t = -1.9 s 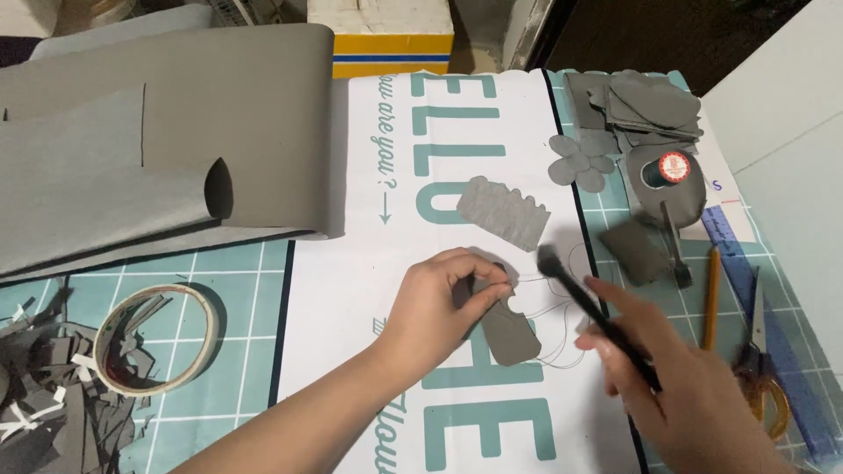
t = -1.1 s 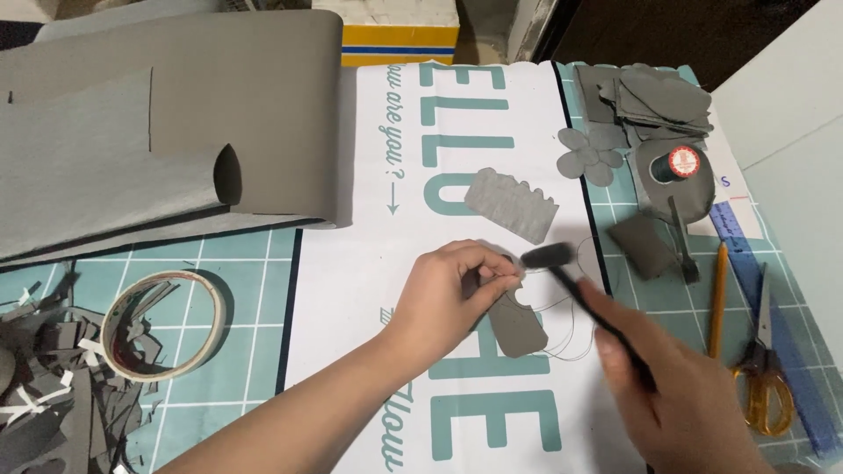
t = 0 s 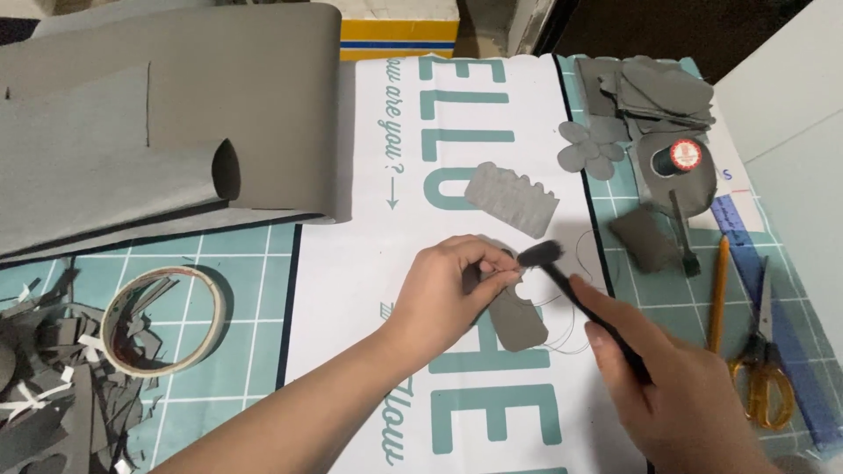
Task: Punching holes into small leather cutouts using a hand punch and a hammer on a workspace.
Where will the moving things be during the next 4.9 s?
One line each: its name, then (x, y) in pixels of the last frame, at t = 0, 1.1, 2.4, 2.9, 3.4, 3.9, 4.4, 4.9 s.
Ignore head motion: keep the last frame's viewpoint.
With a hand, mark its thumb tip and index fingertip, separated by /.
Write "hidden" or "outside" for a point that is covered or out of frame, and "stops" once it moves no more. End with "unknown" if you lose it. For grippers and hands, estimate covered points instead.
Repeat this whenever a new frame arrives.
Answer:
small black hammer: (580, 300) (596, 306) (616, 216) (578, 203) (595, 186) (590, 187) (590, 185) (593, 203)
left hand: (516, 275)/(514, 277) (514, 276)/(515, 276) (514, 278)/(516, 276) (500, 337)/(498, 284) (505, 331)/(499, 286) (507, 322)/(501, 276) (507, 316)/(500, 276) (507, 314)/(502, 272)
right hand: (597, 339)/(580, 282) (608, 345)/(598, 281) (574, 275)/(596, 257) (517, 267)/(570, 256) (529, 266)/(580, 241) (533, 261)/(580, 236) (530, 258)/(579, 237) (522, 258)/(573, 256)

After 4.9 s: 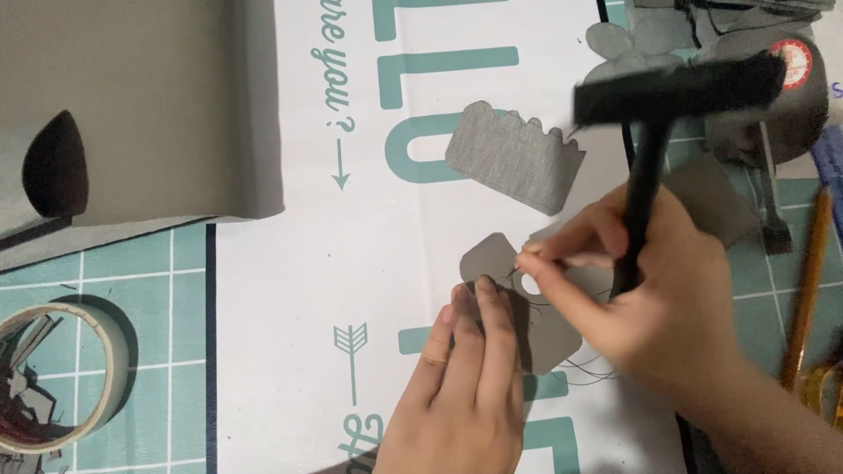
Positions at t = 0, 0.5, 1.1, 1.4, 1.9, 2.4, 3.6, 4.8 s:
small black hammer: (645, 171) (605, 214) (632, 248) (641, 311) (612, 310) (641, 320) (728, 242) (646, 158)
needle with dark thread: (518, 261) (521, 268) (533, 280) (530, 280) (523, 284) (525, 283) (527, 284) (527, 265)
left hand: (503, 370)/(498, 289) (521, 293)/(528, 263) (517, 293)/(524, 284) (513, 292)/(526, 285) (507, 291)/(519, 291) (508, 292)/(519, 296) (505, 294)/(520, 294) (509, 374)/(508, 300)
right hand: (528, 257)/(609, 260) (530, 280)/(564, 256) (641, 316)/(656, 286) (705, 371)/(651, 284) (660, 374)/(614, 288) (685, 383)/(636, 300) (580, 318)/(671, 313) (545, 267)/(631, 240)

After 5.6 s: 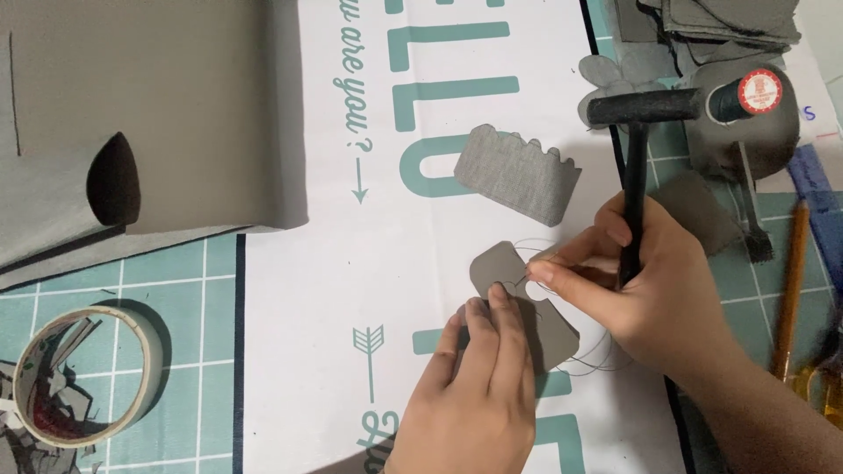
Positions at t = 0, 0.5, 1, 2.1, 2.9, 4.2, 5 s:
small black hammer: (636, 171) (628, 191) (574, 231) (655, 317) (648, 321) outside (574, 257)
needle with dark thread: (527, 273) (524, 274) (539, 295) (546, 296) (541, 298) (541, 296) (531, 299)
left hand: (510, 366)/(508, 304) (510, 367)/(512, 303) (541, 306)/(525, 287) (539, 306)/(536, 302) (535, 307)/(532, 303) (530, 304)/(530, 308) (526, 303)/(523, 303)
right hand: (544, 274)/(620, 255) (537, 275)/(610, 276) (541, 299)/(573, 284) (690, 372)/(649, 286) (666, 376)/(651, 296) outside (533, 304)/(568, 293)

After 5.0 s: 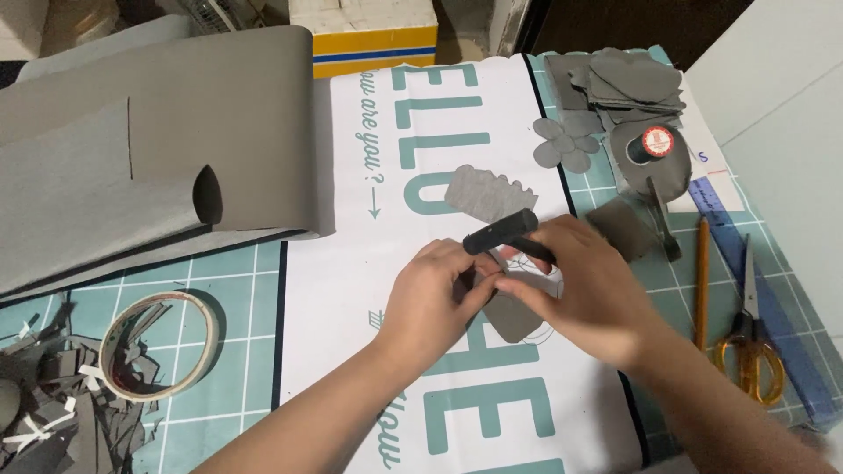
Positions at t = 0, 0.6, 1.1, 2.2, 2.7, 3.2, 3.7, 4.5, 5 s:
small black hammer: (527, 245) (535, 241) (557, 218) (562, 198) (556, 220) (538, 246) (547, 233) (582, 307) (576, 294)
left hand: (495, 278)/(494, 279) (478, 335)/(487, 286) (494, 334)/(490, 288) (491, 327)/(489, 285) (492, 324)/(491, 286) (498, 284)/(496, 267) (508, 285)/(506, 273) (493, 280)/(498, 277) (492, 277)/(496, 282)
right hand: (501, 279)/(525, 272) (501, 265)/(490, 260) (506, 264)/(515, 263) (512, 264)/(560, 251) (506, 260)/(527, 266) (506, 279)/(531, 283) (506, 295)/(541, 263) (590, 329)/(575, 290) (595, 324)/(576, 283)

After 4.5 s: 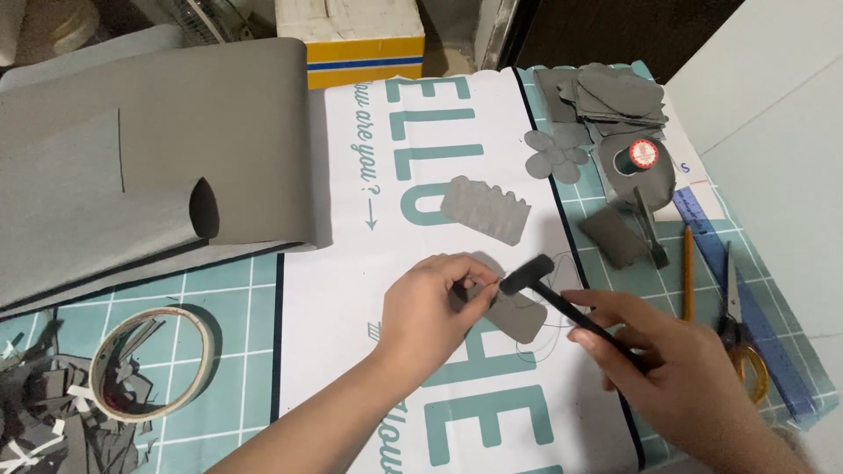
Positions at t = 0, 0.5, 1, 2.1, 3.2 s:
small black hammer: (574, 315) (569, 303) (556, 304) (560, 301) (526, 230)
left hand: (488, 290)/(493, 287) (487, 287)/(491, 292) (488, 289)/(489, 293) (488, 289)/(488, 294) (487, 353)/(486, 296)
right hand: (583, 337)/(567, 298) (588, 332)/(569, 292) (583, 334)/(554, 294) (585, 330)/(560, 290) (501, 279)/(530, 273)

